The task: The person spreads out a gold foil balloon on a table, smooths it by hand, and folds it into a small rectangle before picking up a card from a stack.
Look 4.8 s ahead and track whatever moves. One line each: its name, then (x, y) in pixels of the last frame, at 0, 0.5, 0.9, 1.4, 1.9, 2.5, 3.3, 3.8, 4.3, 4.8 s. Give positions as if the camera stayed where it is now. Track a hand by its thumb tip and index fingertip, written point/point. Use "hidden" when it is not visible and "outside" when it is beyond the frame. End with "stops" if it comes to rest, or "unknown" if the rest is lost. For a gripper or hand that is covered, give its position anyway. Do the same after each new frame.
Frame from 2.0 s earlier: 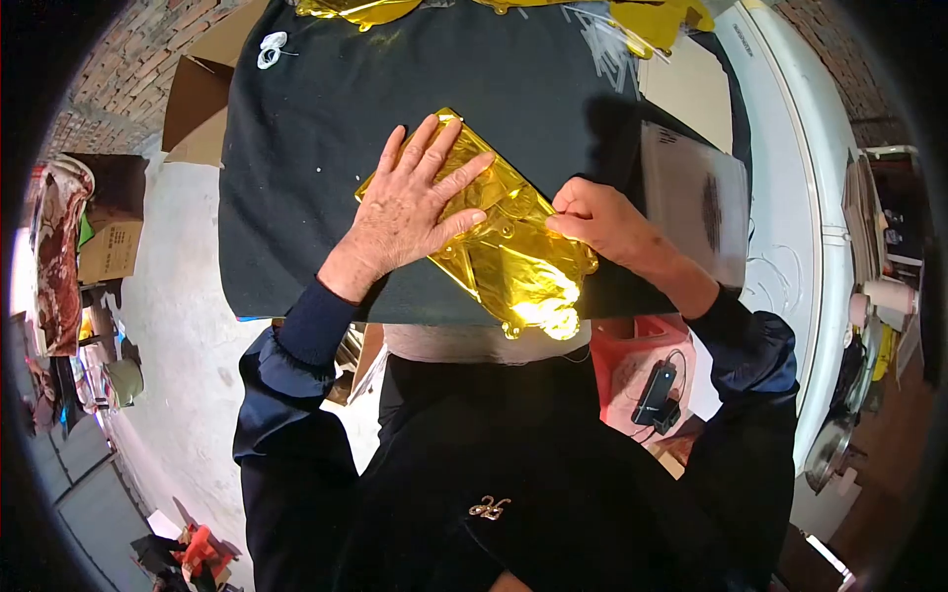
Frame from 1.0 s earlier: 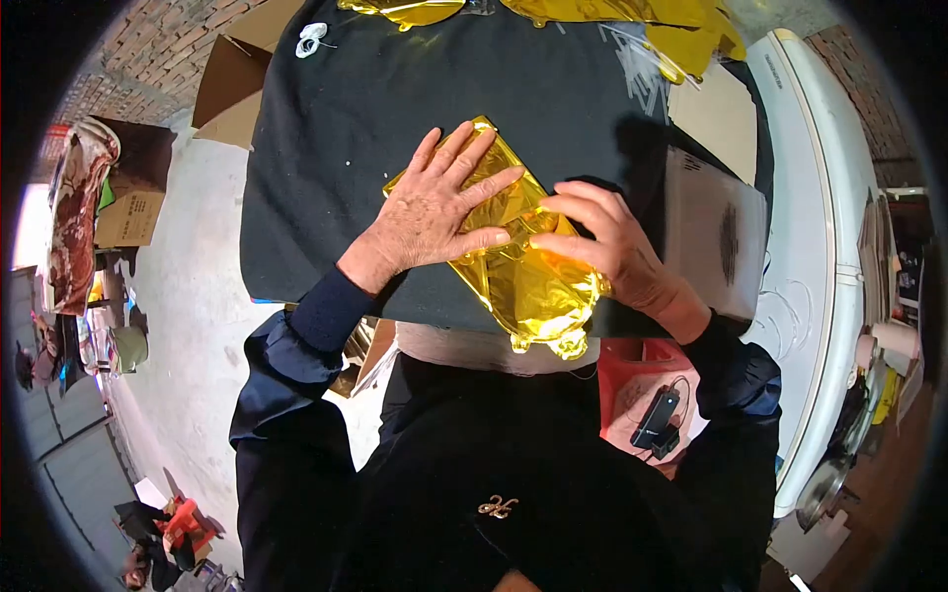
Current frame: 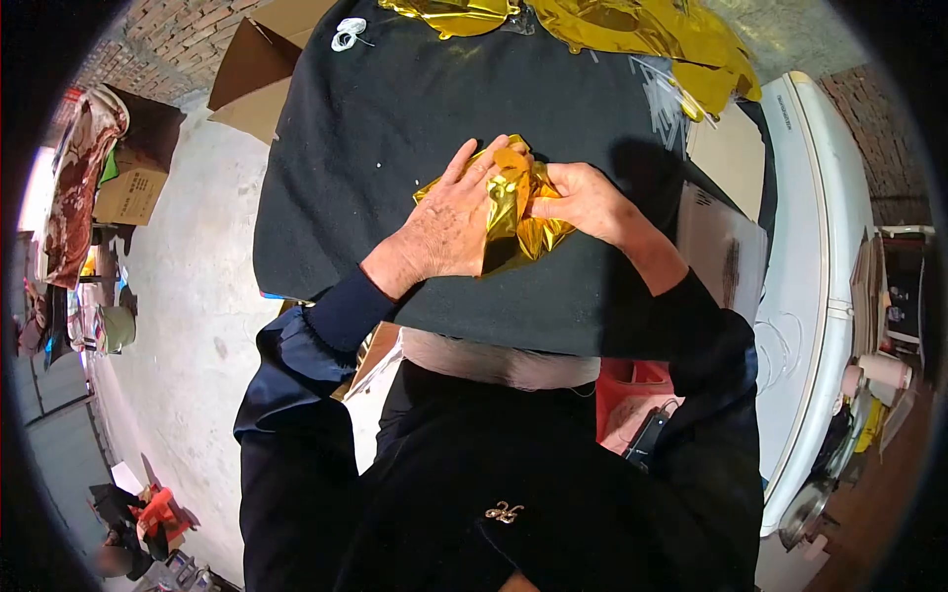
left hand: (511, 242)/(531, 173) (486, 269)/(461, 247) (482, 259)/(467, 270) (478, 265)/(461, 269) (452, 213)/(426, 151) (453, 210)/(416, 147) (543, 268)/(537, 189) (537, 273)/(526, 195) stops
right hand: (522, 207)/(515, 195) (523, 209)/(511, 193) (523, 205)/(517, 193) (525, 205)/(522, 194) (524, 202)/(523, 195) (523, 187)/(526, 183) (514, 186)/(509, 176) (536, 171)/(535, 173) (567, 209)/(579, 213) (581, 198)/(590, 193)

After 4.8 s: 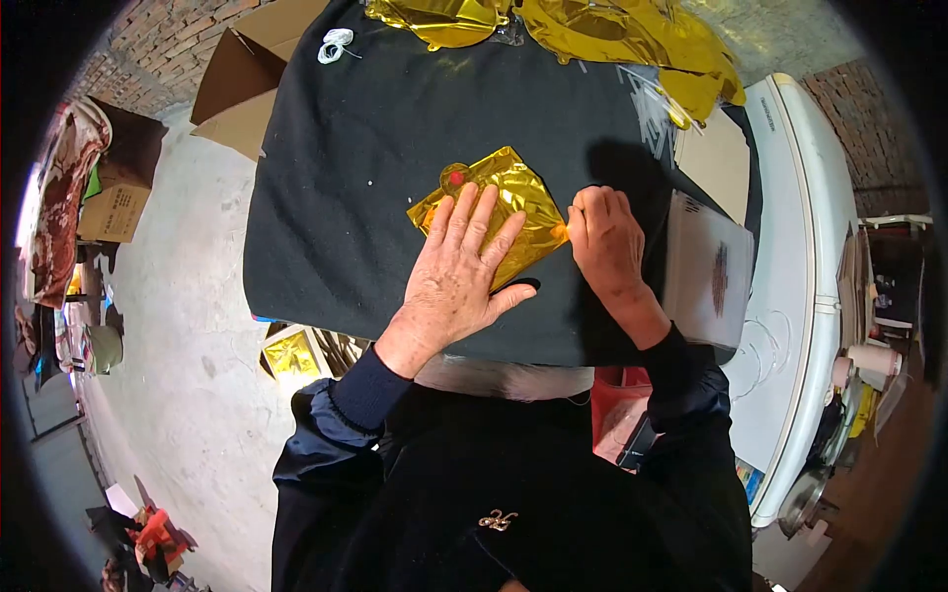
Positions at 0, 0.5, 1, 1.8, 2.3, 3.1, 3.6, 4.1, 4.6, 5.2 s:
left hand: (537, 290)/(520, 213) (535, 287)/(518, 210) (535, 286)/(512, 205) (447, 222)/(440, 185) (439, 206)/(448, 172) (456, 209)/(457, 191) (459, 197)/(448, 192) (444, 190)/(431, 188) (459, 188)/(454, 178) (471, 199)/(463, 187)
right hand: (574, 211)/(583, 206) (503, 253)/(519, 179) (503, 250)/(520, 175) (480, 265)/(506, 189) (474, 269)/(504, 190) (477, 268)/(505, 189) (475, 267)/(505, 188) (474, 268)/(475, 203) unknown

